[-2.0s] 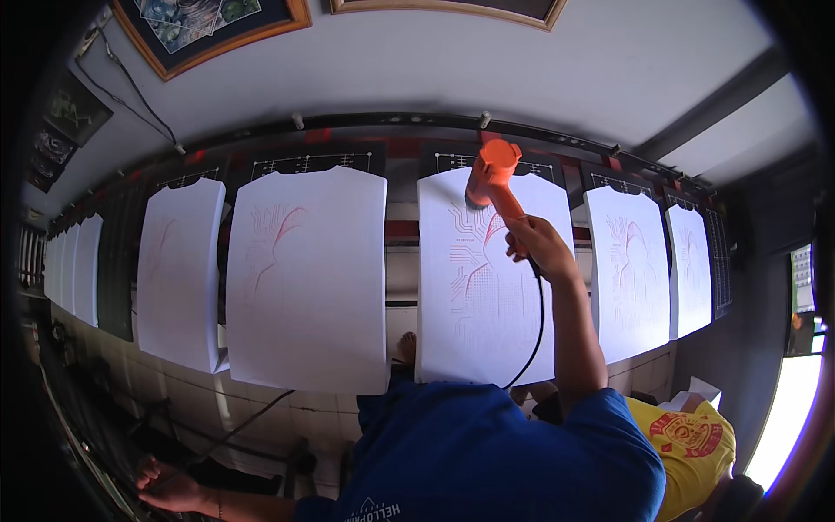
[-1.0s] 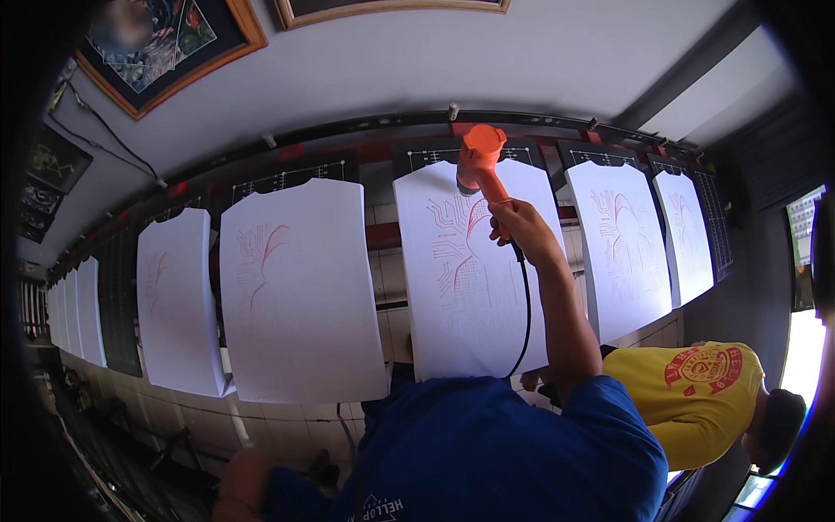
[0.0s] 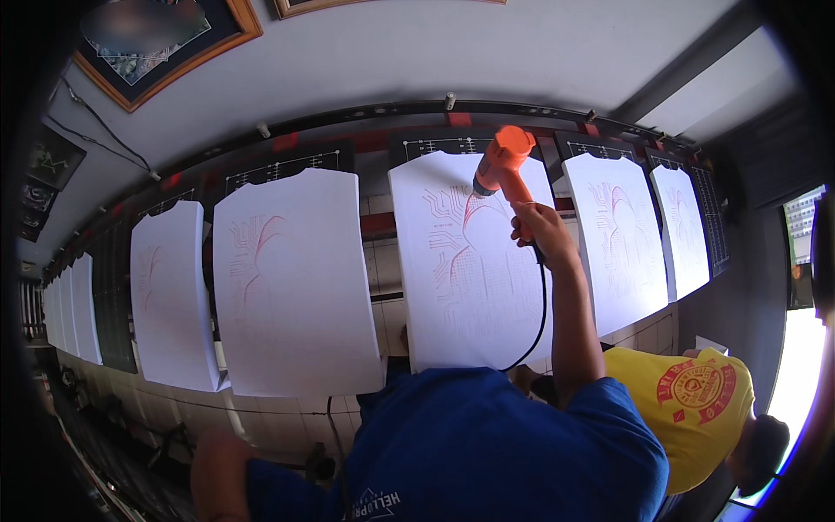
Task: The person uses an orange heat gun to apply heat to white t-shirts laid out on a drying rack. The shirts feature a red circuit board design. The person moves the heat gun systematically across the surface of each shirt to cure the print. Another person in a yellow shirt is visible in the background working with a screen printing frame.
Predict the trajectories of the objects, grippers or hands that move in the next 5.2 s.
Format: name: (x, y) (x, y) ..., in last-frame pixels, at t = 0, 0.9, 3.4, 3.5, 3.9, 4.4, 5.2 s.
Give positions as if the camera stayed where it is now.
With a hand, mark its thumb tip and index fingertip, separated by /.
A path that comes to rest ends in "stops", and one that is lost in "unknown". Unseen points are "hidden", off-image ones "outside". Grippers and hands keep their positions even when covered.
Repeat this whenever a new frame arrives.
orange heat gun: (506, 167) (505, 170) (480, 247) (491, 238) (497, 249) (473, 284) (477, 325)
black power cord: (334, 424) (332, 428) hidden (353, 454) (367, 456) (342, 484) (331, 473)
right hand: (518, 203)/(514, 217) (512, 211)/(508, 224) (504, 297)/(503, 304) (507, 291)/(505, 297) (515, 300)/(511, 307) (500, 338)/(495, 340) (519, 363)/(517, 365)

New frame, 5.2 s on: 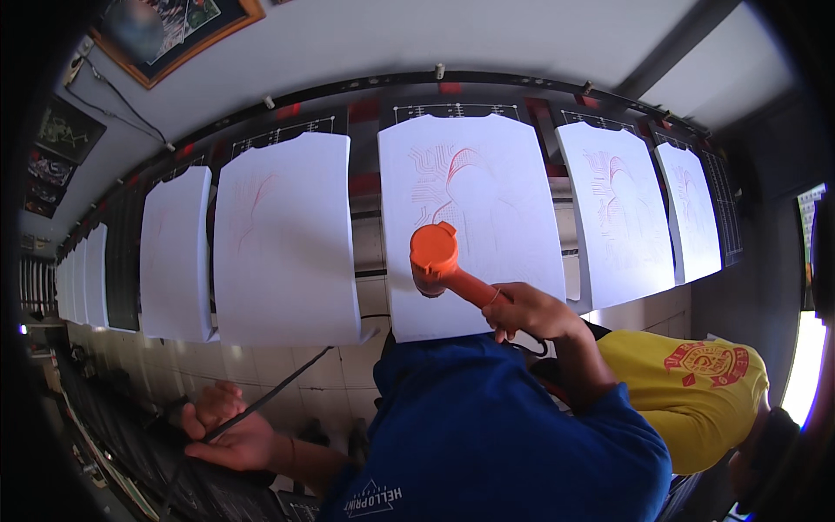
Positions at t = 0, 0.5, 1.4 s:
orange heat gun: (444, 265) (484, 204) (474, 292)
black power cord: (267, 395) (281, 388) (258, 345)
left hand: (189, 450)/(181, 404) (184, 444)/(194, 400) (104, 324)/(120, 305)
right hand: (487, 309)/(488, 315) (502, 253)/(497, 262) (456, 350)/(443, 325)

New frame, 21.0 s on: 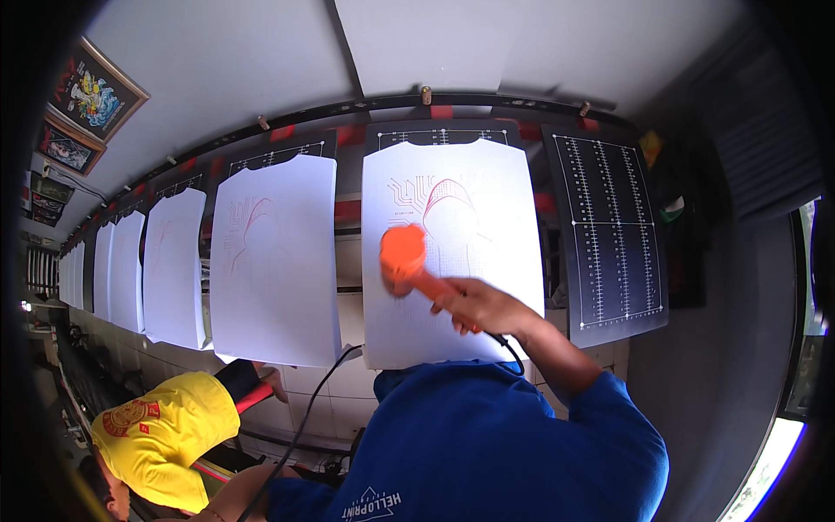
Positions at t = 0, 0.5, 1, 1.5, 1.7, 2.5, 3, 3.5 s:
orange heat gun: (410, 266) (409, 281) (470, 239) (426, 276) (410, 275) (263, 269) (218, 168) (216, 181)
black power cord: hidden hidden (302, 423) (285, 459) (277, 472) (150, 418) (123, 363) (128, 330)
right hand: (441, 294)/(436, 302) (442, 312)/(436, 314) (481, 289)/(475, 282) (448, 333)/(444, 298) (431, 337)/(422, 310) (261, 309)/(268, 302) (223, 201)/(245, 212) (223, 208)/(237, 219)

